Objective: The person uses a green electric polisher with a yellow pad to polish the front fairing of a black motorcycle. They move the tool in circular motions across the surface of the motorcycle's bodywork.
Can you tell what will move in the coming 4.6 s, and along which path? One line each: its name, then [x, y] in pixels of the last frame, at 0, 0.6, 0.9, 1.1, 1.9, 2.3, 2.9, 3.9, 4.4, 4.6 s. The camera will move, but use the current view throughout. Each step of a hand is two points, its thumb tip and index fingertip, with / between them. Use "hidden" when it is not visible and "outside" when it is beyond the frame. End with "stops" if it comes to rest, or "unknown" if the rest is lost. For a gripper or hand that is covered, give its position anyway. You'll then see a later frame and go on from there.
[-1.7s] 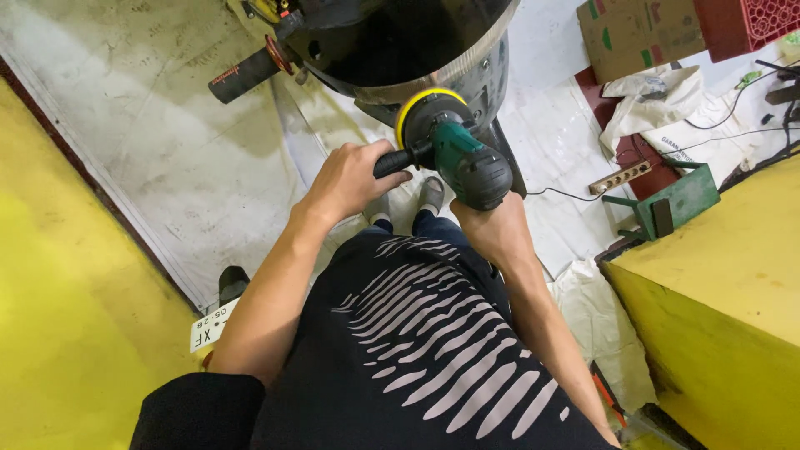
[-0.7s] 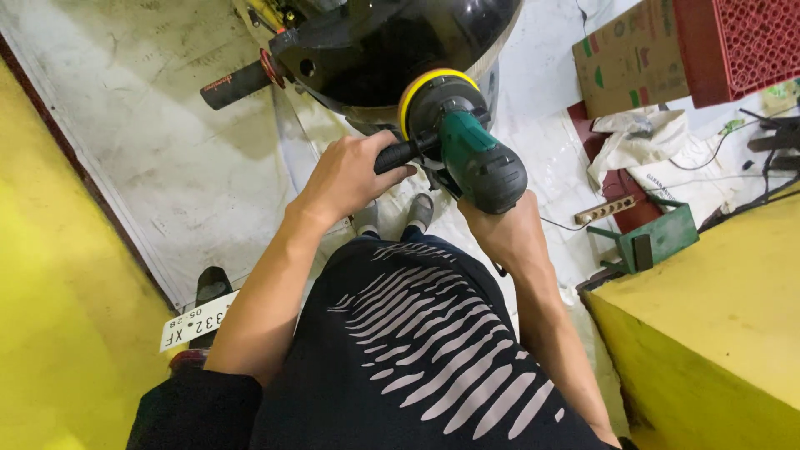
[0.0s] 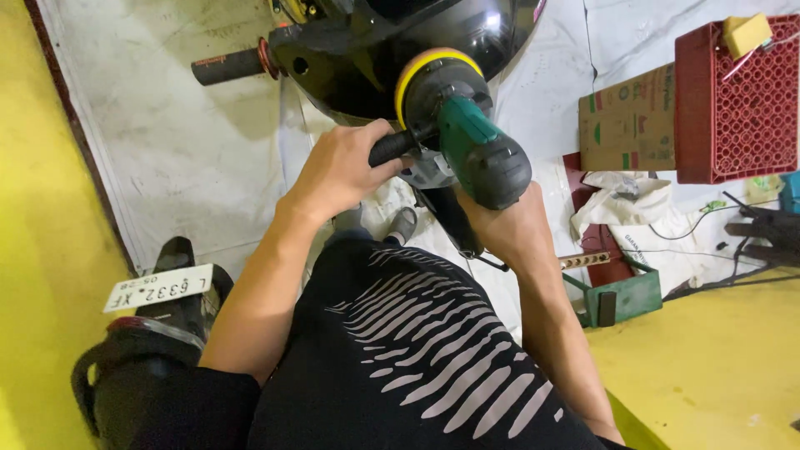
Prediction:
green electric polisher with yellow pad: [465, 125] [447, 135] [456, 129] [464, 135] [501, 160] [503, 103] [501, 106] [510, 93] [520, 109] [521, 94]
left hand: [398, 166]/[389, 145] [388, 189]/[378, 164] [390, 180]/[381, 153] [397, 183]/[389, 158] [432, 196]/[425, 171] [434, 155]/[423, 131] [440, 159]/[427, 139] [447, 145]/[434, 121] [452, 155]/[445, 132] [449, 142]/[439, 123]
right hand: [459, 169]/[470, 177] [459, 205]/[463, 191] [460, 201]/[467, 187] [465, 204]/[474, 190] [486, 210]/[497, 198] [499, 165]/[516, 167] [504, 162]/[518, 166] [508, 151]/[525, 182] [529, 180]/[530, 165] [524, 168]/[532, 169]

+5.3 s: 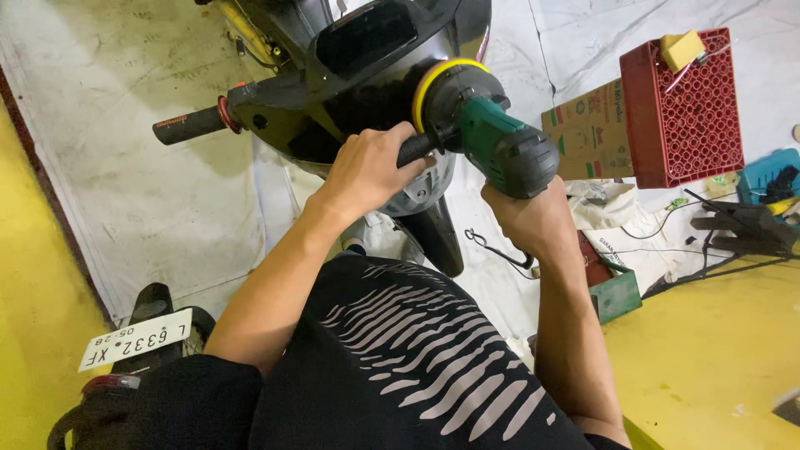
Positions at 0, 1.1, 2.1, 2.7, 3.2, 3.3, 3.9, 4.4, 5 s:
green electric polisher with yellow pad: [485, 126] [467, 116] [460, 112] [468, 124] [464, 138] [463, 139] [466, 154] [480, 152] [503, 101]
left hand: [421, 169]/[411, 149] [406, 164]/[392, 144] [403, 161]/[388, 139] [408, 170]/[393, 151] [406, 177]/[393, 161] [404, 178]/[392, 162] [410, 188]/[397, 171] [420, 187]/[410, 165] [437, 143]/[424, 124]
right hand: [483, 176]/[499, 209] [480, 184]/[483, 170] [476, 179]/[478, 164] [470, 178]/[481, 190] [462, 187]/[475, 198] [460, 189]/[472, 201] [469, 199]/[476, 217] [476, 194]/[484, 215] [503, 160]/[511, 185]

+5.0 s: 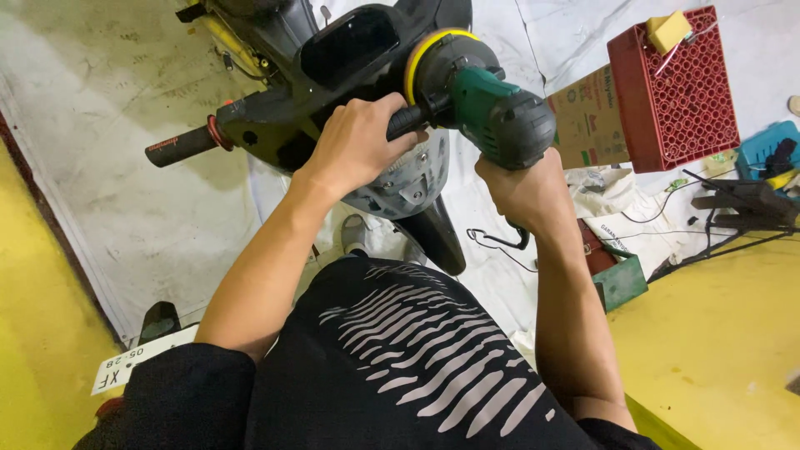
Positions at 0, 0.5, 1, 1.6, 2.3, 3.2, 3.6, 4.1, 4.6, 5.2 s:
green electric polisher with yellow pad: [479, 98] [484, 77] [482, 107] [473, 132] [484, 51] [489, 88] [456, 155] [375, 214] [340, 209] [308, 222]
left hand: [417, 143]/[403, 125] [416, 121]/[403, 106] [421, 148]/[410, 129] [416, 167]/[406, 150] [418, 95]/[407, 82] [432, 124]/[416, 112] [409, 194]/[394, 180] [332, 250]/[318, 240] [290, 240]/[278, 221] [257, 253]/[249, 233]
right hand: [482, 156]/[493, 181] [497, 148]/[501, 150] [486, 162]/[495, 187] [475, 183]/[481, 206] [494, 121]/[492, 126] [496, 151]/[497, 151] [463, 215]/[461, 222] [397, 282]/[406, 300] [347, 279]/[358, 308] [310, 294]/[323, 319]

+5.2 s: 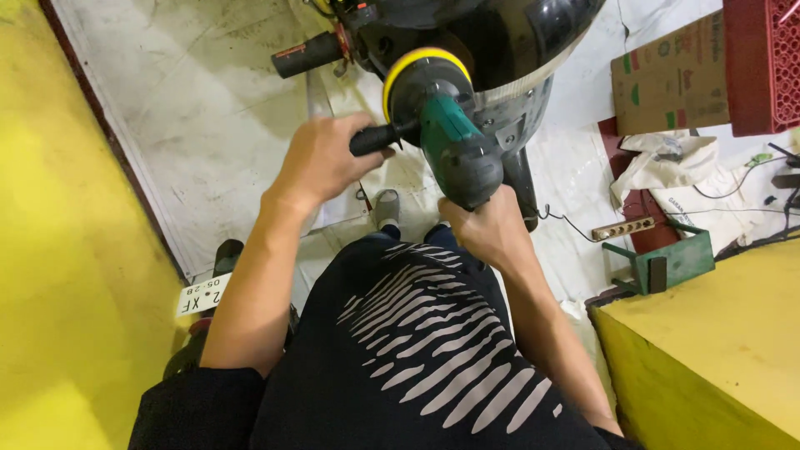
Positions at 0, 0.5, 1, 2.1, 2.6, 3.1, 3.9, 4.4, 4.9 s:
green electric polisher with yellow pad: [444, 126] [417, 110] [384, 75] [411, 100] [414, 102] [419, 75] [437, 92] [482, 107] [489, 95]
left hand: [381, 162]/[372, 142] [356, 152]/[348, 133] [329, 124]/[312, 110] [363, 143]/[354, 128] [370, 145]/[361, 133] [373, 119]/[360, 109] [387, 134]/[374, 122] [427, 140]/[418, 122] [439, 128]/[428, 112]
right hand: [446, 201]/[459, 227] [417, 193]/[419, 196] [392, 156]/[406, 163] [418, 179]/[434, 173] [420, 179]/[440, 170] [424, 157]/[444, 154] [431, 173]/[456, 167] [467, 179]/[486, 174] [479, 173]/[501, 166]

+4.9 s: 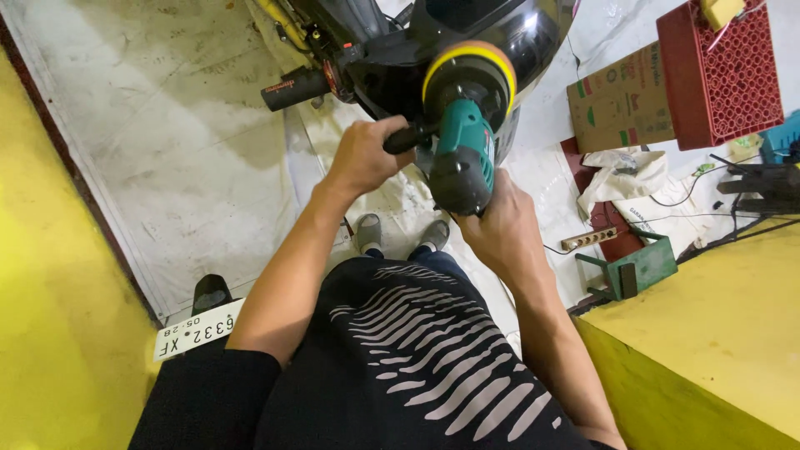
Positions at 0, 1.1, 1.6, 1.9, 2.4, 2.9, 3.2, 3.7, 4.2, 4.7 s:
green electric polisher with yellow pad: [465, 126] [457, 116] [468, 135] [474, 147] [480, 164] [458, 163] [427, 160] [390, 165] [373, 173] [376, 177]
left hand: [419, 156]/[408, 141] [413, 139]/[396, 137] [423, 155]/[405, 153] [428, 165]/[413, 164] [435, 183]/[422, 173] [419, 184]/[405, 175] [390, 183]/[378, 176] [354, 195]/[342, 192] [337, 208]/[326, 205] [336, 211]/[327, 208]
right hand: [459, 200]/[480, 192] [452, 184]/[477, 181] [462, 203]/[485, 198] [469, 214]/[489, 204] [477, 228]/[494, 218] [457, 229]/[472, 216] [433, 225]/[449, 211] [398, 230]/[414, 212] [381, 237]/[400, 224] [382, 238]/[399, 227]

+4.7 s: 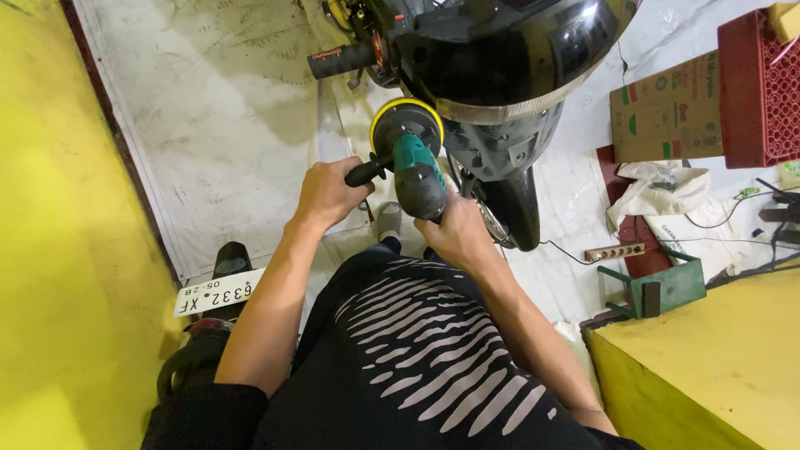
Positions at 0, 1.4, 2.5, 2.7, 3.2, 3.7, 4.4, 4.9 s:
green electric polisher with yellow pad: [412, 156] [389, 112] [364, 87] [358, 75] [373, 99] [402, 137] [421, 133] [431, 147]
left hand: [369, 188]/[360, 184] [340, 155]/[328, 149] [307, 132]/[300, 131] [301, 124]/[294, 121] [318, 145]/[311, 140] [349, 174]/[345, 168] [365, 172]/[356, 168] [376, 181]/[372, 176]
right hand: [414, 218]/[431, 209] [391, 177]/[413, 178] [381, 148]/[394, 158] [377, 141]/[390, 148] [386, 167]/[404, 186] [410, 194]/[426, 208] [423, 203]/[437, 209] [436, 213]/[446, 222]

